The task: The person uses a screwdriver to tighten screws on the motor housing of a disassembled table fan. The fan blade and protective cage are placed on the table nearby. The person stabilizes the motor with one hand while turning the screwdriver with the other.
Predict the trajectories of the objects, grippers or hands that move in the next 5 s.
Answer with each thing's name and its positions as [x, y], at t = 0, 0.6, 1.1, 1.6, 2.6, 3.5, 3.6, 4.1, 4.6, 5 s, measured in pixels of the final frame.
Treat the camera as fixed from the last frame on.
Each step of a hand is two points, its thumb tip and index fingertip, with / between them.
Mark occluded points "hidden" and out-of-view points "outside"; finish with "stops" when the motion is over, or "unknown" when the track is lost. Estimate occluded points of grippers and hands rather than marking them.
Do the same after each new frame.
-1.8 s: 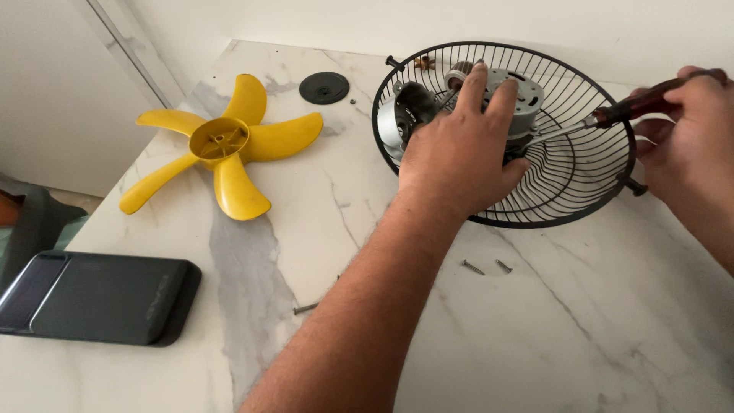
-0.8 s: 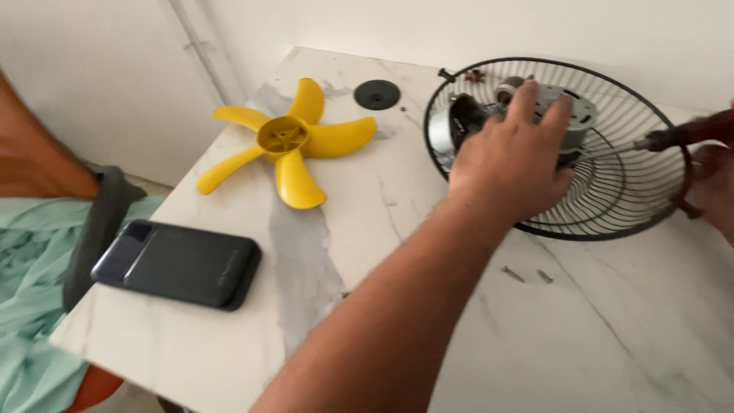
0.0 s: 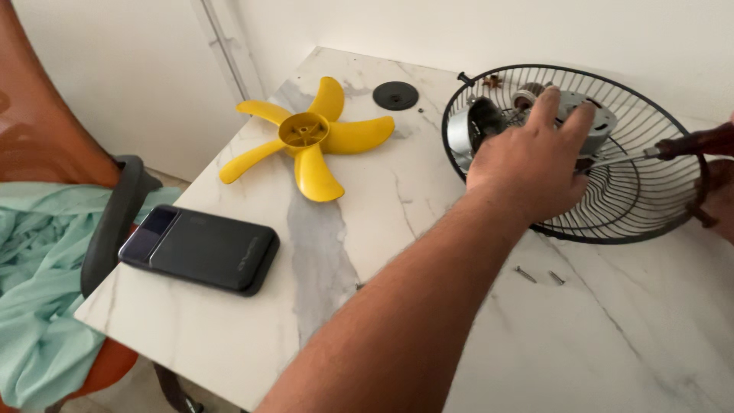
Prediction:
red-handled screwdriver: [677, 147] [667, 153] [684, 154] [689, 144] [692, 140] [695, 139] [697, 137] [704, 130] [694, 132] [700, 130]
left hand: [579, 184]/[583, 105] [572, 186]/[577, 110] [573, 183]/[577, 107] [570, 180]/[575, 106] [575, 176]/[576, 98] [568, 170]/[579, 102] [566, 168]/[578, 100] [573, 173]/[580, 100] stops
right hand: [721, 130]/[695, 144] outside/[723, 141] outside/[731, 143] outside outside/[703, 146] [701, 152]/[691, 157] [702, 152]/[693, 156] [705, 150]/[693, 156] stops

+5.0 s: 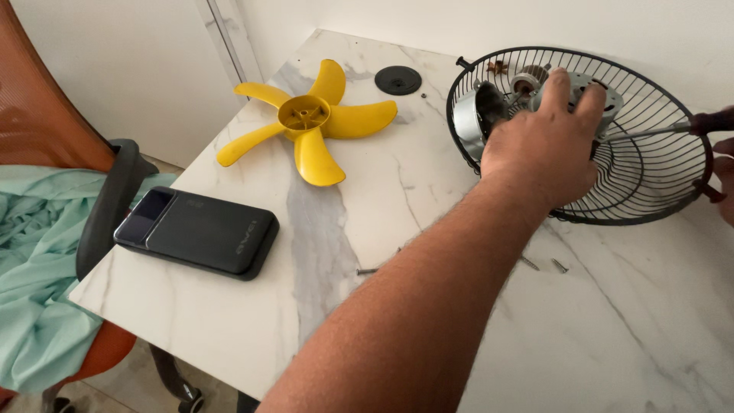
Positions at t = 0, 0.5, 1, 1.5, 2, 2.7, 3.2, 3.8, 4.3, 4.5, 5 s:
right hand: [712, 143]/[696, 152] [713, 143]/[698, 151] [714, 147]/[701, 154] [718, 141]/[703, 146] [717, 148]/[708, 148] [720, 140]/[705, 140] [722, 142]/[706, 147] stops

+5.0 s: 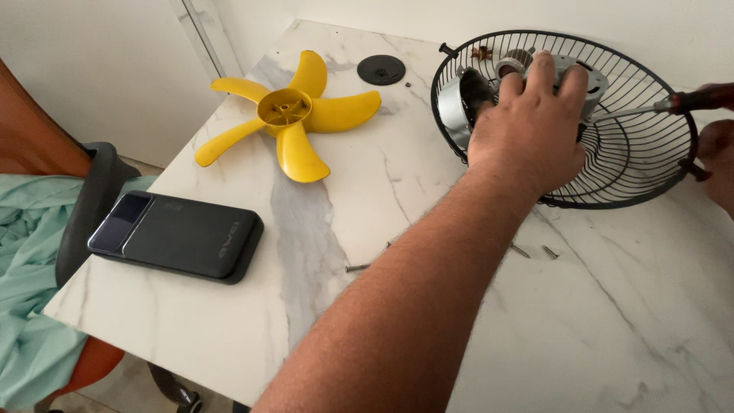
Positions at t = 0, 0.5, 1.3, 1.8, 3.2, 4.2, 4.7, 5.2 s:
left hand: [572, 148]/[572, 69] [574, 149]/[574, 68] [574, 148]/[573, 70] [572, 146]/[574, 67] [573, 147]/[576, 66] [570, 146]/[581, 61] [574, 146]/[579, 57] [558, 138]/[593, 68]
right hand: [706, 121]/[686, 129] [705, 124]/[684, 133] [708, 125]/[684, 133] [700, 137]/[687, 133] [716, 116]/[680, 120] [723, 107]/[691, 114] [719, 111]/[691, 116] [713, 113]/[690, 116]

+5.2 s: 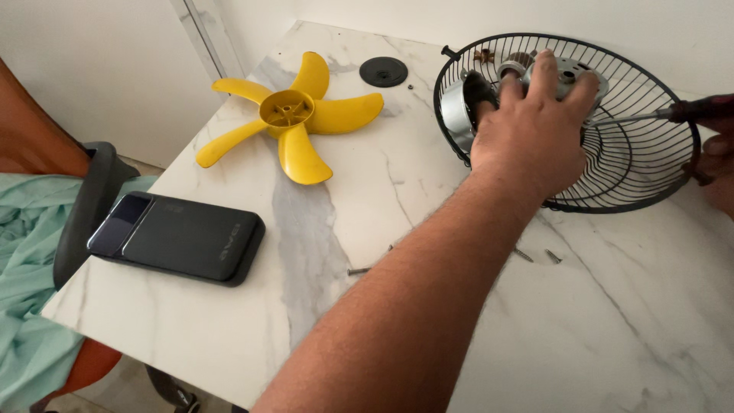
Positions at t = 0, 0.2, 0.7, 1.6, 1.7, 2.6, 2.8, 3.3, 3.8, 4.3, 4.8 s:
red-handled screwdriver: [686, 111] [684, 110] [685, 111] [683, 112] [682, 112] [679, 103] [678, 104] [677, 105] [674, 109] stops
left hand: [558, 142]/[593, 74] [544, 136]/[611, 75] [563, 137]/[599, 113] [567, 135]/[556, 161] [563, 139]/[556, 160] [560, 143]/[557, 149] [561, 145]/[562, 153] [564, 148]/[573, 124] [559, 152]/[573, 130] [569, 152]/[585, 89] [577, 147]/[580, 81]
right hand: [709, 119]/[686, 122] [708, 119]/[687, 122] [707, 119]/[688, 120] [698, 129]/[682, 127] [697, 132]/[685, 128] [705, 127]/[691, 126] stops

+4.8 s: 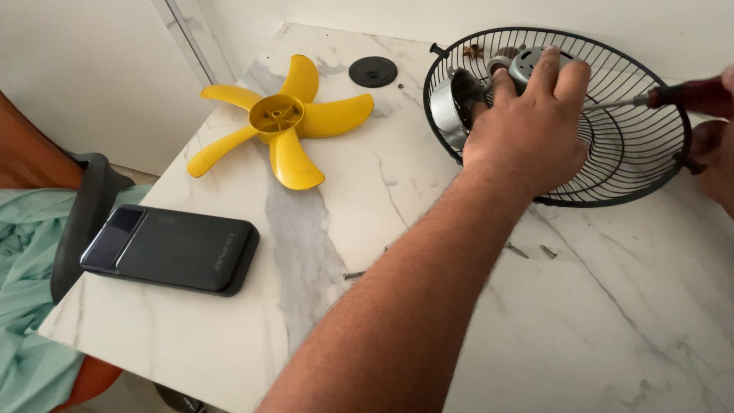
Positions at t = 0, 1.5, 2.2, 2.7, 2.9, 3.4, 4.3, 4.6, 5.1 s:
red-handled screwdriver: [664, 96] [671, 101] [696, 98] [674, 95] [681, 89] [683, 92] [666, 92] stops
left hand: [571, 140]/[572, 73] [575, 149]/[578, 65] [573, 150]/[576, 61] [577, 154]/[575, 63] [572, 154]/[574, 63] [575, 152]/[571, 62] [572, 149]/[569, 64] stops
right hand: [697, 117]/[682, 123] [701, 117]/[686, 128] [712, 113]/[689, 111] [706, 109]/[683, 107] [710, 106]/[684, 104] [695, 106]/[674, 107] [728, 108]/[698, 111] [715, 97]/[678, 112] [721, 87]/[676, 116]

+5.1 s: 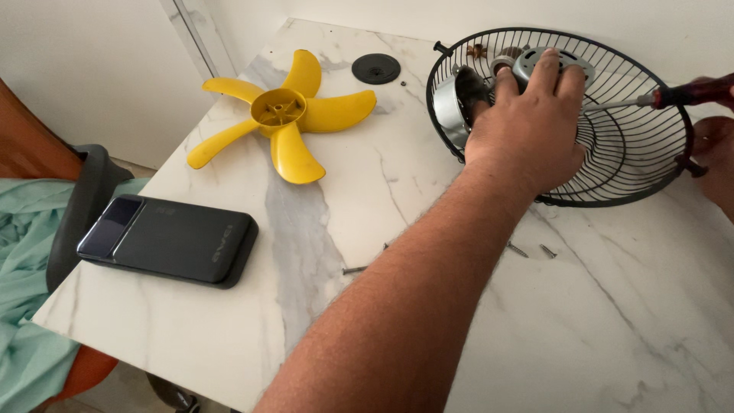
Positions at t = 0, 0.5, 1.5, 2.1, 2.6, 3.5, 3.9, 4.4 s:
right hand: [723, 91]/[678, 119] [713, 105]/[683, 122] outside/[688, 119] outside/[692, 122] [732, 98]/[694, 125] [730, 105]/[701, 129] outside/[705, 122] [729, 114]/[697, 121]

